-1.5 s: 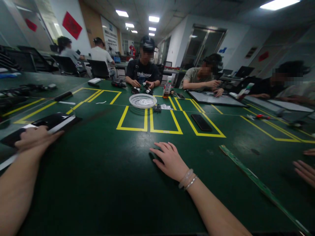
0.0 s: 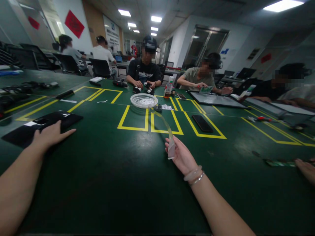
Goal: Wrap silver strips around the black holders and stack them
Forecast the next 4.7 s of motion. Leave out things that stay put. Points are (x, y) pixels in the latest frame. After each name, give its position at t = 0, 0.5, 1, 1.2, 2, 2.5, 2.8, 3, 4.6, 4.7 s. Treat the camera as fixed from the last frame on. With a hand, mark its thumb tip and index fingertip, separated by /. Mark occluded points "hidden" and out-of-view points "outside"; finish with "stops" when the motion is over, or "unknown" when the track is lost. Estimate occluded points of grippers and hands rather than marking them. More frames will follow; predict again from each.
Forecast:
black glossy holder: (45, 127) (46, 125) (56, 126) (97, 126) (135, 148) (135, 149) (135, 149) (129, 146) (53, 123) (53, 124)
silver ribbon strip: (169, 130) (176, 135) (175, 135) (175, 134) (127, 137) (130, 154) (129, 154) (121, 151) (55, 129) (56, 129)
left hand: (74, 127)/(59, 121) (67, 127)/(48, 125) (75, 127)/(61, 122) (101, 136)/(97, 126) (131, 156)/(139, 152) (132, 169)/(140, 149) (132, 168)/(140, 144) (127, 162)/(134, 142) (73, 125)/(63, 124) (72, 125)/(55, 126)
right hand: (173, 138)/(172, 136) (177, 140)/(174, 137) (175, 139)/(172, 137) (175, 138)/(172, 136) (157, 155)/(146, 148) (152, 161)/(145, 157) (154, 158)/(146, 151) (157, 155)/(149, 149) (156, 158)/(149, 153) (156, 158)/(149, 153)

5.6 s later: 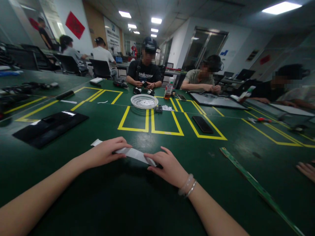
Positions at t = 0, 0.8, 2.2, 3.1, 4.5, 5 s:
black glossy holder: (52, 127) (54, 123) (138, 150) (135, 149) (59, 122) (31, 126)
silver ribbon strip: (128, 152) (183, 135) (176, 118) (136, 156) (63, 125) (38, 130)
left hand: (125, 154)/(133, 149) (68, 127)/(51, 121) (132, 168)/(140, 149) (131, 166)/(137, 157) (79, 125)/(63, 122) (57, 127)/(35, 136)
right hand: (149, 169)/(144, 156) (185, 138)/(181, 136) (168, 142)/(167, 131) (159, 162)/(146, 157) (166, 151)/(161, 138) (165, 152)/(160, 139)

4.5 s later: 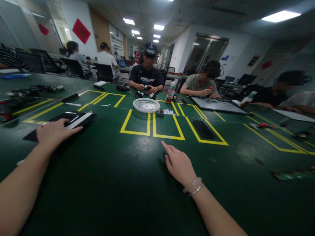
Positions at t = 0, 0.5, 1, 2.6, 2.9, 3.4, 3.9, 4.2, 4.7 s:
black glossy holder: (64, 125) (37, 128) (37, 128) (64, 125) (127, 143) (137, 151) (135, 151) (135, 151) (127, 144)
silver ribbon strip: (68, 127) (44, 132) (66, 127) (180, 140) (180, 139) (176, 129) (132, 160) (129, 161) (121, 153)
left hand: (83, 127)/(68, 125) (62, 129)/(41, 138) (77, 127)/(70, 127) (85, 131)/(84, 128) (124, 156)/(128, 137) (131, 172)/(140, 152) (131, 170)/(136, 161) (132, 172)/(138, 148) (125, 159)/(129, 140)
right hand: (167, 155)/(162, 142) (166, 156)/(161, 143) (162, 160)/(157, 148) (180, 144)/(176, 143) (181, 143)/(179, 139) (173, 143)/(175, 134) (160, 164)/(148, 157) (160, 161)/(150, 154) (160, 160)/(152, 153)

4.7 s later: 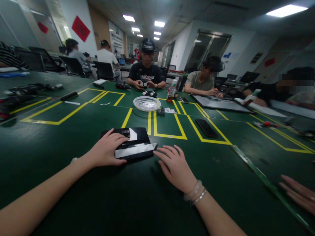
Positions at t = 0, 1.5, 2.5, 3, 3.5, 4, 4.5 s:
black glossy holder: (127, 144) (29, 132) (29, 132) (34, 128) (83, 123) (141, 155) (137, 154)
silver ribbon strip: (121, 153) (49, 133) (136, 140) (181, 133) (185, 136) (185, 133) (132, 143)
left hand: (125, 159)/(129, 140) (60, 134)/(60, 136) (107, 135)/(105, 124) (60, 130)/(56, 137) (90, 131)/(85, 119) (133, 175)/(143, 153) (137, 177)/(144, 166)
right hand: (161, 161)/(153, 153) (160, 165)/(154, 160) (165, 153)/(164, 144) (184, 143)/(181, 140) (186, 143)/(183, 139) (185, 138)/(184, 135) (161, 160)/(153, 158)

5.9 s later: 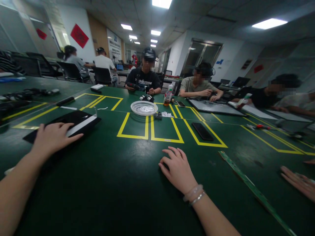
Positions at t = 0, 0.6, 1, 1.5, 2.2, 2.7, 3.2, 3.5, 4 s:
black glossy holder: (68, 126) (30, 136) (30, 136) (30, 136) (87, 142) (125, 146) (141, 161) stops
silver ribbon strip: (68, 134) (38, 138) (68, 136) (130, 159) (183, 135) (183, 138) (167, 109) (134, 167) (131, 168)
left hand: (81, 132)/(71, 124) (57, 135)/(53, 146) (76, 136)/(75, 130) (125, 160)/(131, 149) unknown
right hand: (161, 164)/(162, 165) (161, 165)/(160, 164) (161, 164)/(158, 159) (154, 171)/(154, 168) (186, 145)/(182, 143) (184, 142)/(183, 140) (164, 156)/(159, 150) (159, 170)/(149, 170) (160, 164)/(158, 165)

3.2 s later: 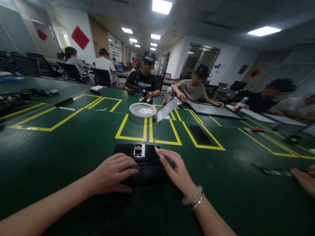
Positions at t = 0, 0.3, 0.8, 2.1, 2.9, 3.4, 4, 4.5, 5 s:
black glossy holder: (138, 163) (137, 161) (136, 162) hidden (36, 136) (36, 136) (63, 134) (81, 133) (134, 165)
silver ribbon strip: (165, 111) (131, 170) (128, 171) hidden (74, 135) (124, 165) (177, 127) (184, 140) (180, 135)
left hand: (132, 186)/(138, 172) (129, 183)/(137, 173) (131, 186)/(140, 160) unknown
right hand: (161, 158)/(156, 153) (156, 173)/(146, 172) (157, 166)/(156, 168) (164, 159)/(161, 158) (162, 163)/(157, 158) (150, 180)/(147, 175) (183, 146)/(180, 144) (184, 146)/(183, 143) (179, 144)/(180, 137)

